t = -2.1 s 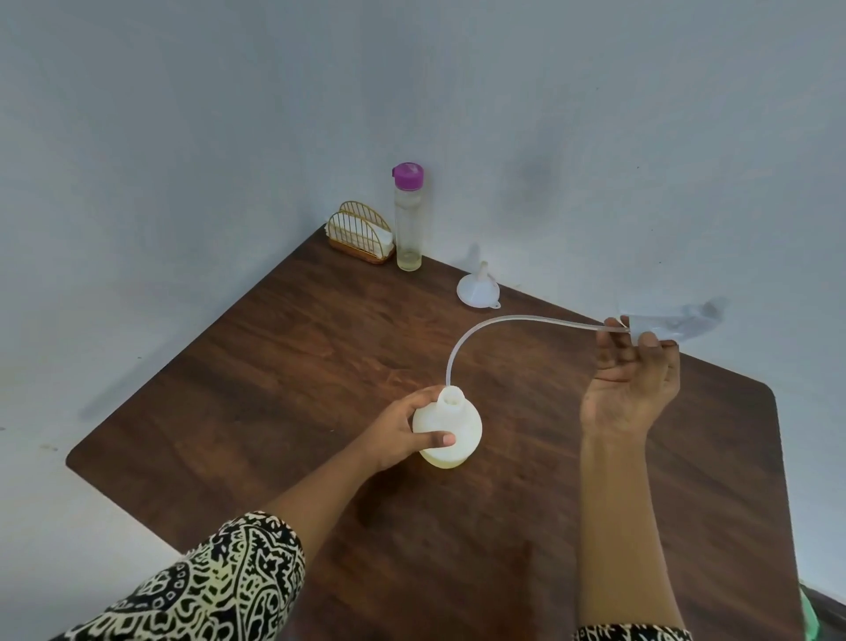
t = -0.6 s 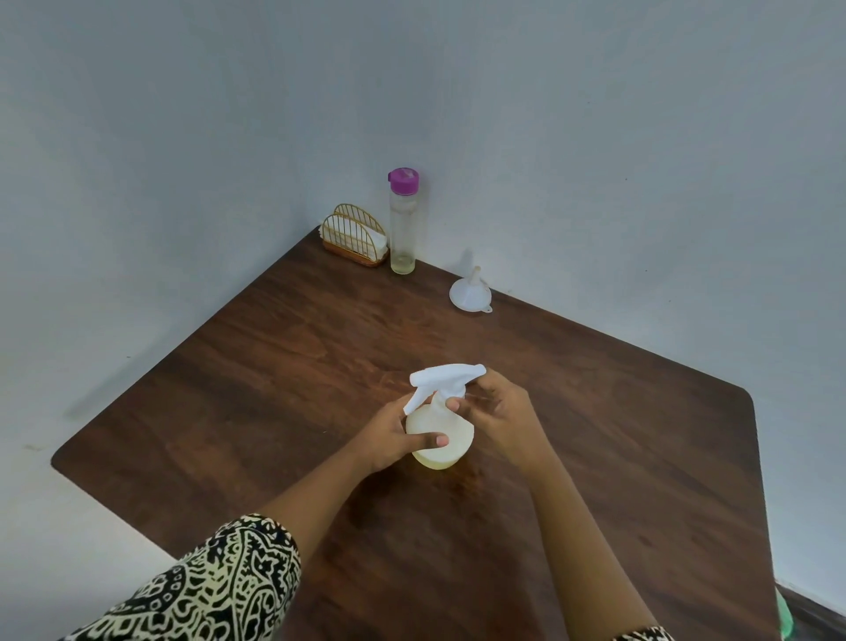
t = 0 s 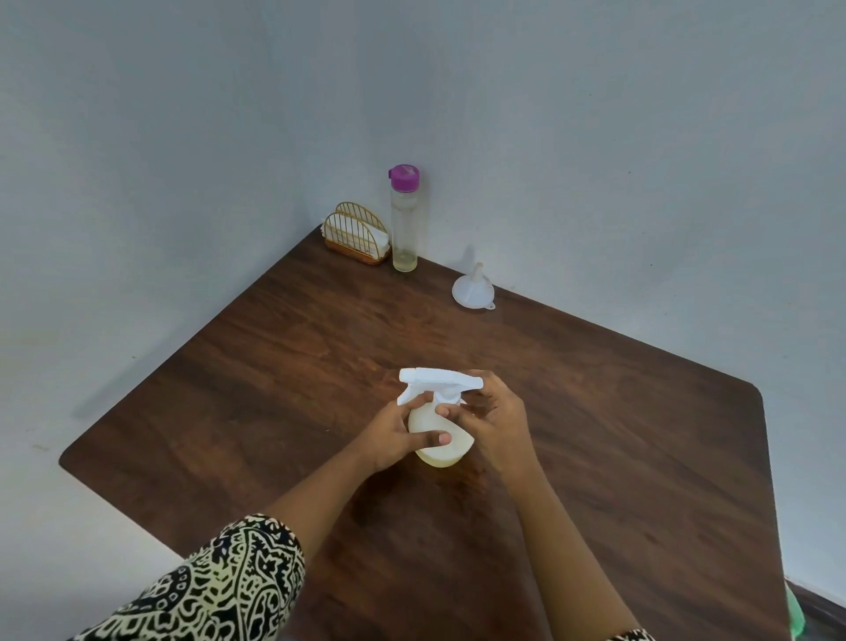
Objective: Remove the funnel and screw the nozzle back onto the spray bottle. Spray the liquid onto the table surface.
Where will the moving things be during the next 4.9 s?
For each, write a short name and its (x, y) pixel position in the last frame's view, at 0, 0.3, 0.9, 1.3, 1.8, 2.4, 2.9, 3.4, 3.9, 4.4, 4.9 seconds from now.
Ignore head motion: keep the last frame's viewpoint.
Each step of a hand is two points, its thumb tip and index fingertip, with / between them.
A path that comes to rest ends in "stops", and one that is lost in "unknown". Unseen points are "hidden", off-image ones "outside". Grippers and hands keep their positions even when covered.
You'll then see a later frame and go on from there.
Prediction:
white trigger spray nozzle: (440, 382) (439, 385) (441, 387) (441, 382) (440, 382) (440, 381) (442, 378) (446, 380) (444, 380) (452, 408) (448, 518)
translucent spray bottle with yellow liquid: (442, 434) (436, 434) (437, 433) (438, 433) (439, 434) (440, 435) (439, 433) (439, 434) (442, 442) (444, 474) (420, 575)
left hand: (452, 433)/(447, 397) (449, 438)/(450, 400) (451, 436)/(452, 400) (449, 437)/(449, 400) (452, 435)/(449, 398) (456, 434)/(441, 395) (453, 433)/(454, 395) (454, 429)/(452, 397) (462, 441)/(456, 402) (442, 466)/(424, 403) (296, 477)/(266, 431)
right hand: (438, 405)/(449, 379) (420, 395)/(457, 379) (417, 401)/(455, 385) (436, 405)/(450, 388) (438, 404)/(439, 381) (442, 402)/(440, 384) (430, 399)/(443, 380) (440, 398)/(448, 416) (433, 405)/(445, 393) (425, 433)/(416, 407) (399, 551)/(412, 477)

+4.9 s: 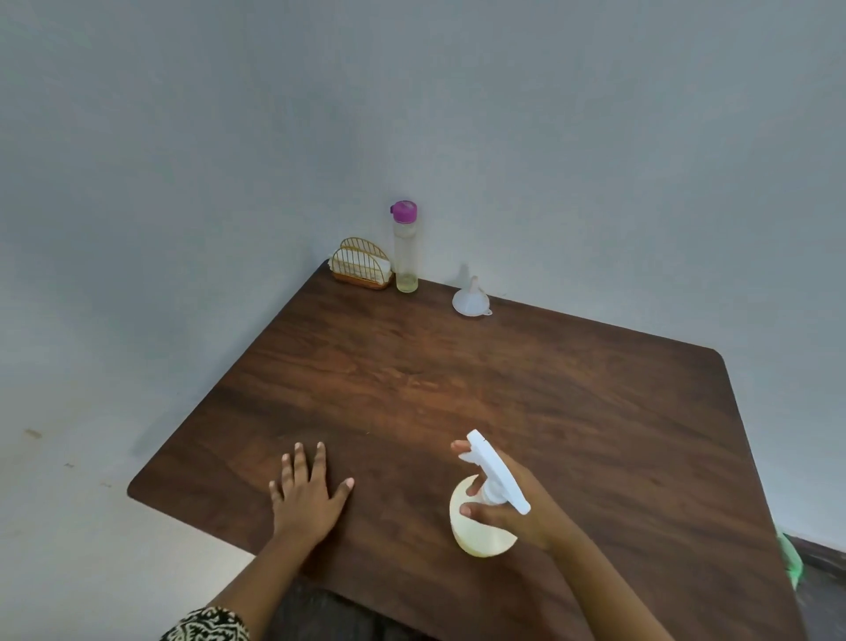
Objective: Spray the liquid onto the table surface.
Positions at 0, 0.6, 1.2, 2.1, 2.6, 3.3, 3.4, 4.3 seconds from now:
white trigger spray nozzle: (496, 472) (457, 474) (484, 484) (500, 492) (539, 452) (556, 394) (557, 397) (540, 260)
translucent spray bottle with yellow liquid: (481, 521) (472, 588) (500, 599) (520, 612) (520, 517) (539, 438) (538, 438) (530, 305)
left hand: (349, 474)/(315, 439) (363, 499)/(317, 445) (364, 500)/(318, 446) (363, 500)/(317, 446) (395, 478)/(352, 420) (538, 462)/(514, 415) (537, 455)/(515, 413) (521, 439)/(485, 372)
right hand: (460, 504)/(460, 445) (448, 511)/(429, 473) (468, 502)/(455, 485) (476, 498)/(476, 480) (513, 461)/(506, 445) (521, 452)/(547, 411) (516, 456)/(556, 414) (524, 318)/(548, 291)

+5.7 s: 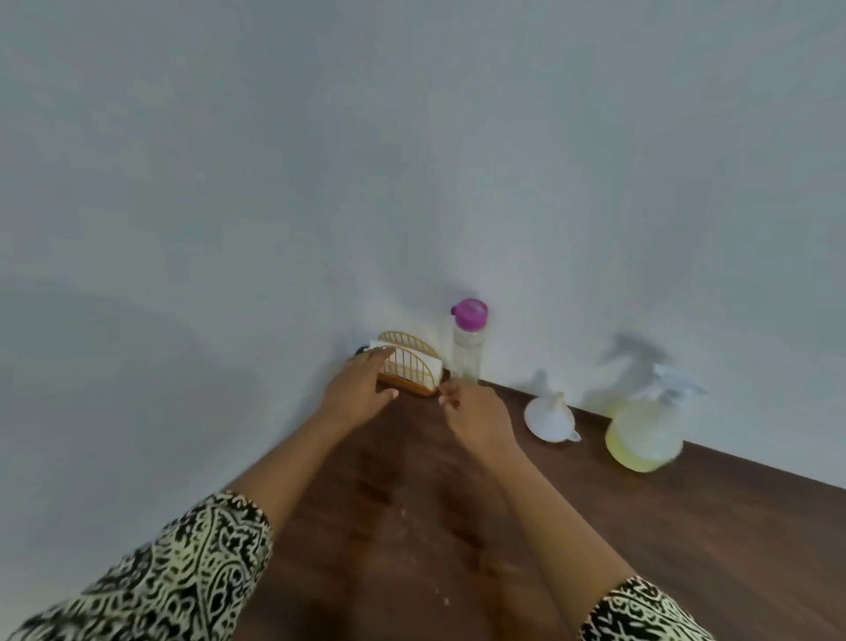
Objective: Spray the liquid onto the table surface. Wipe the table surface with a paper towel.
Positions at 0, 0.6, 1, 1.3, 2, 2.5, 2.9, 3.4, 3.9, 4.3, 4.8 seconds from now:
folded white paper towel: hidden hidden hidden hidden (389, 352) (399, 333) (413, 400) outside outside outside outside
left hand: (396, 388)/(389, 344) (390, 356)/(407, 331) (372, 357)/(389, 332) (373, 356)/(388, 331) (374, 354)/(387, 328) (380, 353)/(393, 318) (431, 378)/(438, 375) outside outside outside outside
right hand: (445, 396)/(441, 389) (430, 361)/(432, 353) (425, 365)/(429, 365) (418, 365)/(425, 369) (412, 347)/(409, 344) (407, 307)/(412, 309) (407, 336)/(418, 336) outside outside outside outside

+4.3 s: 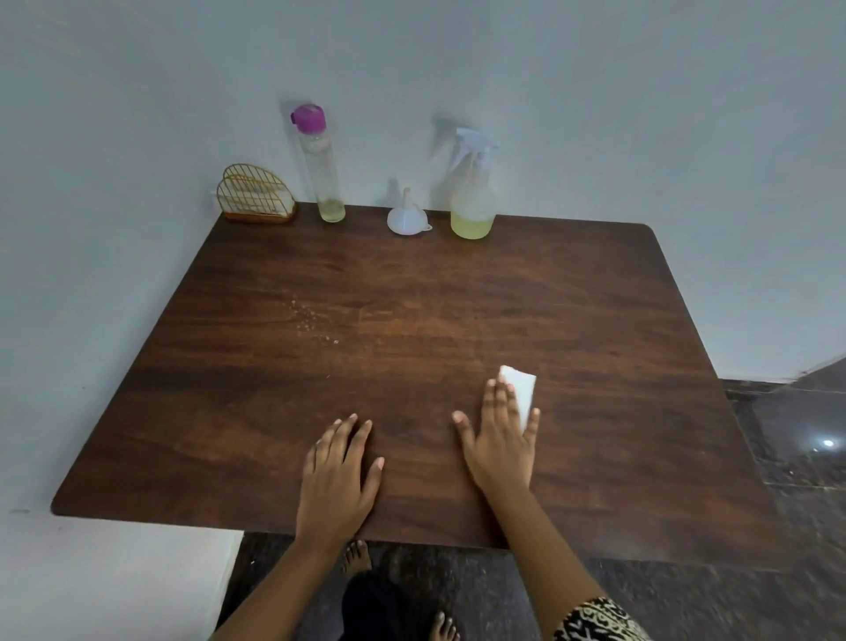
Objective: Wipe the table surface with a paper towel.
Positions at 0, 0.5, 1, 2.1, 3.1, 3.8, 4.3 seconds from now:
folded white paper towel: (513, 410) (487, 376) (475, 343) (412, 286) (334, 269) (231, 266) (225, 279)
left hand: (377, 461)/(365, 434) (367, 446)/(344, 415) (265, 391)/(246, 363) (240, 351)/(215, 333) (228, 355)/(200, 341) (199, 349)/(183, 330) (175, 345)/(160, 333)
right hand: (459, 411)/(493, 382) (446, 376)/(478, 345) (435, 340)/(473, 320) (376, 286)/(409, 266) (298, 272)/(330, 252) (190, 278)/(223, 253) (183, 292)/(214, 265)

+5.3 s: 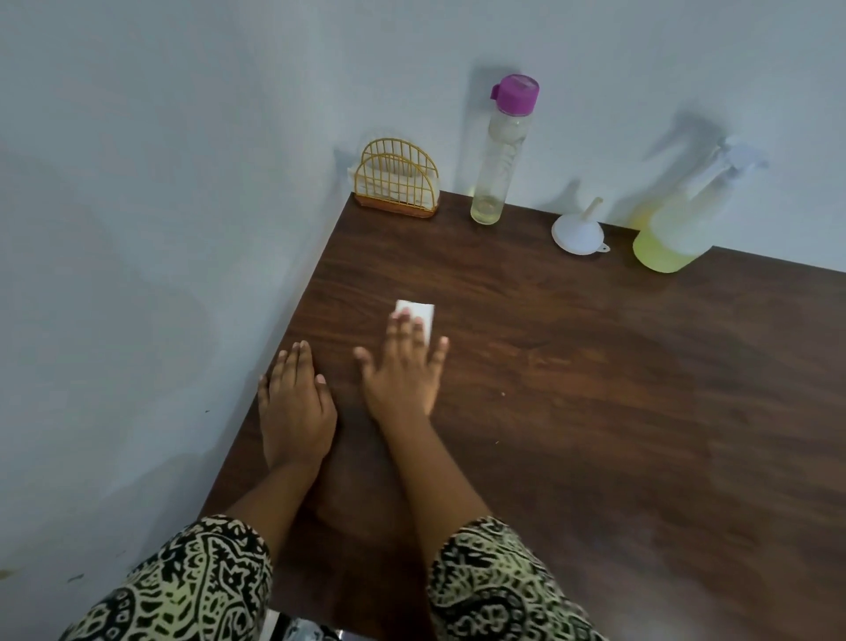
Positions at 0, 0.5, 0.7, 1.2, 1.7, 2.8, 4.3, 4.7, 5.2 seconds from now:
folded white paper towel: (412, 333) (437, 347) (412, 352) (447, 385) (516, 430) (424, 426) (599, 398) (490, 330) (660, 343)
left hand: (315, 379)/(299, 348) (314, 385)/(296, 352) (306, 420)/(289, 385) (303, 427)/(289, 393) (356, 486)/(329, 449) (329, 512)/(305, 467) (433, 441)/(386, 406) stops
right hand: (364, 345)/(402, 309) (389, 358)/(429, 323) (368, 365)/(403, 326) (404, 402)/(441, 359) (472, 447)/(507, 401) (383, 451)/(407, 399) (554, 401)/(592, 368) (446, 335)/(483, 306) (610, 333)/(651, 322)

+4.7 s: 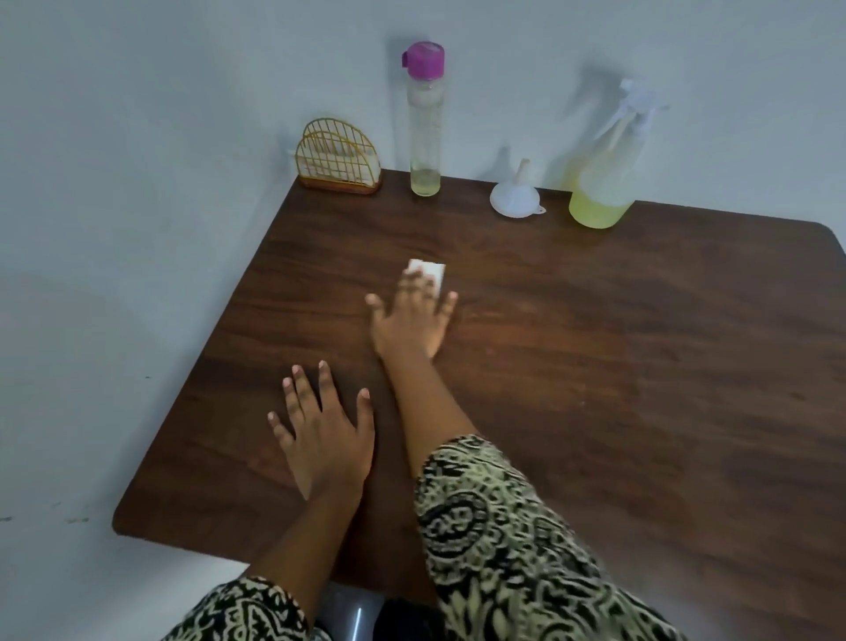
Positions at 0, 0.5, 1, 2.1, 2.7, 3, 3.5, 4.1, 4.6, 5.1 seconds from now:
folded white paper towel: (422, 289) (587, 290) (304, 324) (523, 414) (531, 457) (765, 423) outside (786, 364) (496, 422) (693, 512)
left hand: (360, 394)/(317, 366) (358, 393)/(316, 367) (235, 419)/(210, 391) (258, 435)/(243, 404) (504, 444)/(486, 389) (740, 420)/(739, 410) outside (697, 393)/(677, 382) (489, 537)/(435, 510) (548, 511)/(510, 473)
right hand: (377, 295)/(416, 268) (538, 284)/(581, 273) (259, 352)/(289, 308) (506, 398)/(523, 370) (548, 447)/(544, 439) (780, 379)/(786, 376) outside (784, 363)/(790, 345) (527, 448)/(481, 422) (701, 504)/(675, 519)

